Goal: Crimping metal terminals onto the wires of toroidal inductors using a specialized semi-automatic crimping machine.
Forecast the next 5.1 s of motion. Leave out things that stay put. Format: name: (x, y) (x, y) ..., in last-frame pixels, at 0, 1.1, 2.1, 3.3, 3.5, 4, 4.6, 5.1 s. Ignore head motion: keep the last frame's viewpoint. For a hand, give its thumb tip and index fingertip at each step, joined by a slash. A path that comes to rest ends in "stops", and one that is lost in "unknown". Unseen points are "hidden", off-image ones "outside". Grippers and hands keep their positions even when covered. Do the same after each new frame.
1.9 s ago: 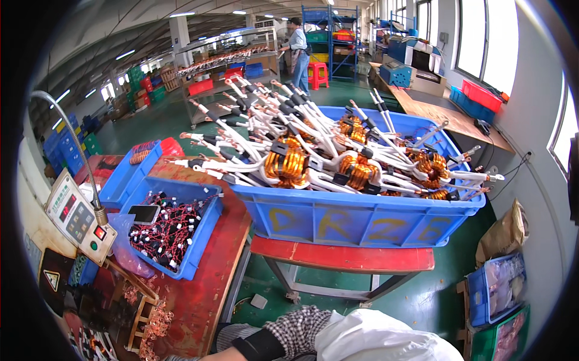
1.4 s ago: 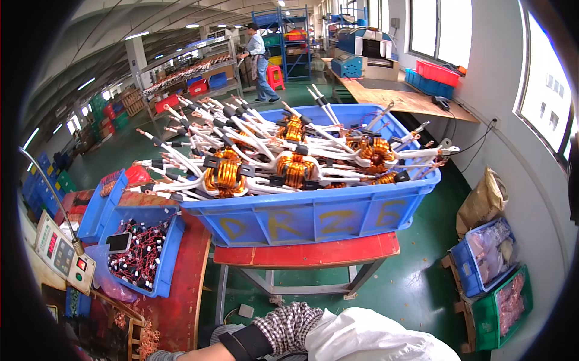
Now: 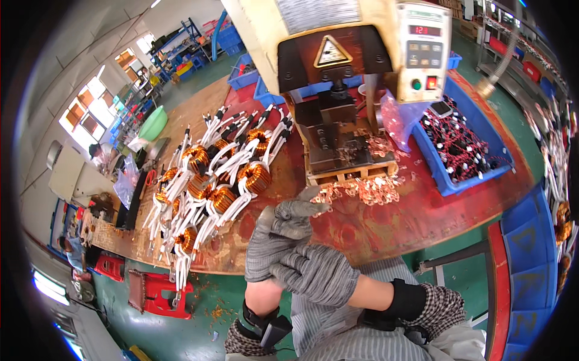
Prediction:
left hand: (269, 206)/(307, 199) (260, 179)/(287, 156) (556, 220)/(558, 195) (555, 225)/(555, 203) (552, 221)/(551, 198) (554, 200)/(556, 183) (544, 285)/(546, 279) unknown
right hand: (292, 280)/(272, 266) (215, 283)/(217, 263) unknown

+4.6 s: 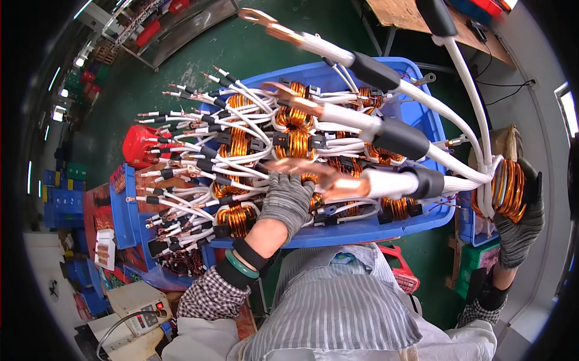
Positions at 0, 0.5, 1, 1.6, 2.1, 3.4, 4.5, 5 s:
copper toroidal inductor with white leads: (505, 190) (498, 186) (376, 241) (294, 230) (305, 224) (313, 226) (311, 227) (309, 222)
copper toroidal inductor with white leads: (309, 195) (310, 190) (306, 186) (297, 182) (297, 182) (303, 184) (312, 189) (306, 185)
left hand: (308, 205)/(308, 188) (307, 211)/(302, 178) (307, 206)/(293, 181) (241, 167)/(241, 147) (174, 269)/(166, 231) (310, 241)/(291, 209) (299, 229)/(298, 212) (301, 240)/(295, 204)
right hand: (492, 205)/(525, 167) (490, 200)/(521, 166) (387, 249)/(383, 219) (308, 232)/(292, 208) (317, 241)/(294, 211) (306, 201)/(289, 173) (305, 191)/(294, 187) (351, 129)/(344, 122)

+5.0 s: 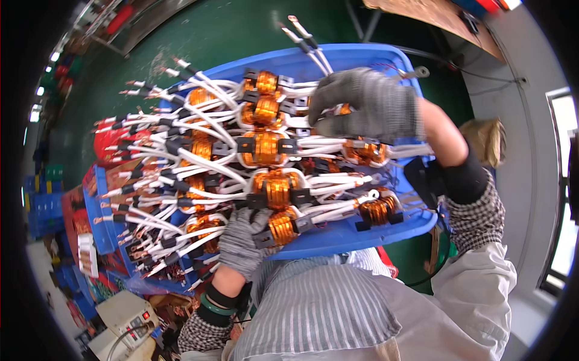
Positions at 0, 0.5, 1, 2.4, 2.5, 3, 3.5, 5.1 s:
copper toroidal inductor with white leads: (277, 188) (267, 183) hidden hidden hidden hidden (265, 199) (265, 199)
copper toroidal inductor with white leads: (365, 151) (365, 151) (365, 151) (369, 168) (372, 166) stops
left hand: (275, 247)/(266, 210) (310, 234)/(312, 199) (328, 192)/(329, 149) (308, 205)/(313, 177) (307, 206)/(312, 177) (298, 233)/(299, 198) (275, 271)/(269, 236) (235, 329)/(228, 320)
right hand: (326, 136)/(319, 126) (406, 206)/(406, 192) (412, 178)/(415, 157) (402, 190)/(400, 181) (406, 188)/(406, 175) (356, 132)/(362, 113) (353, 144)/(364, 119) (305, 240)/(311, 214)

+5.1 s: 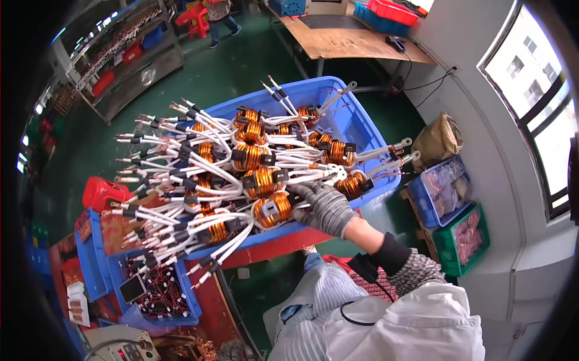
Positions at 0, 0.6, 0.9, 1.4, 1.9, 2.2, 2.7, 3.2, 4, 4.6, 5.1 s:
red plastic stool: (357, 275) (357, 275) (357, 275) (357, 275) (357, 275) (357, 275) (357, 275) (323, 306) (304, 319) (291, 328) (287, 301)
left hand: (248, 345)/(238, 335) (249, 348)/(242, 338) (248, 337)/(241, 327) (254, 329)/(246, 323) (274, 340)/(267, 336) (288, 358)/(277, 354) (303, 339)/(297, 336) (347, 287)/(345, 285) (296, 314)/(297, 310) (297, 325)/(297, 322) (294, 319)/(290, 319)
right hand: (299, 212)/(299, 189) (302, 209)/(307, 192) (305, 203)/(306, 191) (306, 209)/(301, 188) (314, 203)/(309, 195) (319, 192)/(317, 175) (313, 163)/(317, 141) (348, 132)/(349, 119) (331, 129)/(322, 115) (297, 124)/(298, 105) (324, 145)/(338, 133)

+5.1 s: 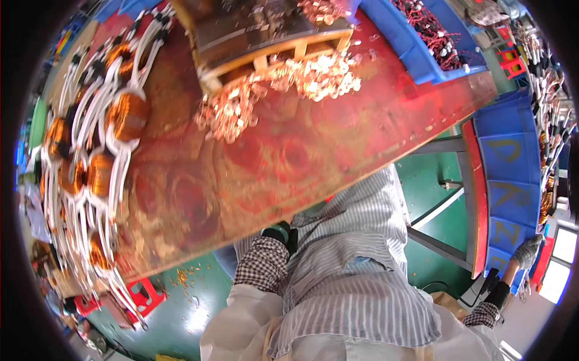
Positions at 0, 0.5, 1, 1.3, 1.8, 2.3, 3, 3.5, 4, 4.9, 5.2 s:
copper toroidal inductor with white leads: (128, 116) (128, 116) (128, 116) (128, 116) (128, 116) (128, 116) (128, 116) (128, 116) (128, 116) (130, 82) (136, 133)
red plastic stool: (329, 199) (357, 201) (404, 205) (445, 208) (445, 208) (445, 208) (445, 208) (445, 208) hidden hidden hidden
left hand: (291, 207)/(286, 200) (279, 214)/(274, 205) (275, 266)/(264, 239) (211, 195)/(171, 162) (222, 199)/(197, 164) (233, 195)/(200, 160) (195, 198)/(165, 164) (192, 184)/(170, 157) (214, 196)/(194, 162) (128, 140)/(124, 129) (150, 191)/(140, 183)
right hand: (538, 234)/(532, 241) (536, 239)/(528, 247) (534, 245)/(526, 250) (535, 249)/(529, 246) (534, 250)/(525, 248) (526, 251)/(521, 252) (532, 245)/(527, 248) (532, 233)/(533, 235) (522, 200)/(521, 195) (353, 143)/(356, 133) (343, 172)/(344, 156)

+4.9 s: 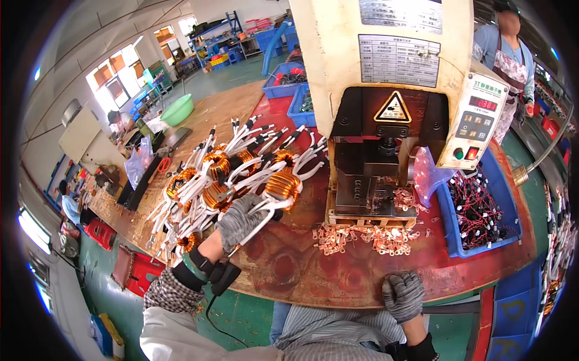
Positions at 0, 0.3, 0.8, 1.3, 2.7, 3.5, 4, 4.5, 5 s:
copper toroidal inductor with white leads: (282, 187) (273, 217) (291, 250) (303, 245) (297, 242) (290, 244) (297, 242) stops
left hand: (268, 217)/(266, 209) (262, 249)/(258, 241) (278, 299)/(269, 284) (248, 195)/(254, 169) (253, 213)/(252, 191) (239, 223)/(238, 203) (247, 220)/(248, 199) (251, 220)/(252, 198) (250, 221)/(245, 186)
right hand: (386, 285)/(390, 279) (371, 298)/(376, 290) (278, 266)/(277, 266) (294, 269)/(290, 264) (288, 262)/(281, 264) (273, 269)/(268, 274) (279, 271)/(274, 268) (282, 272)/(274, 269) (276, 273)/(275, 282)

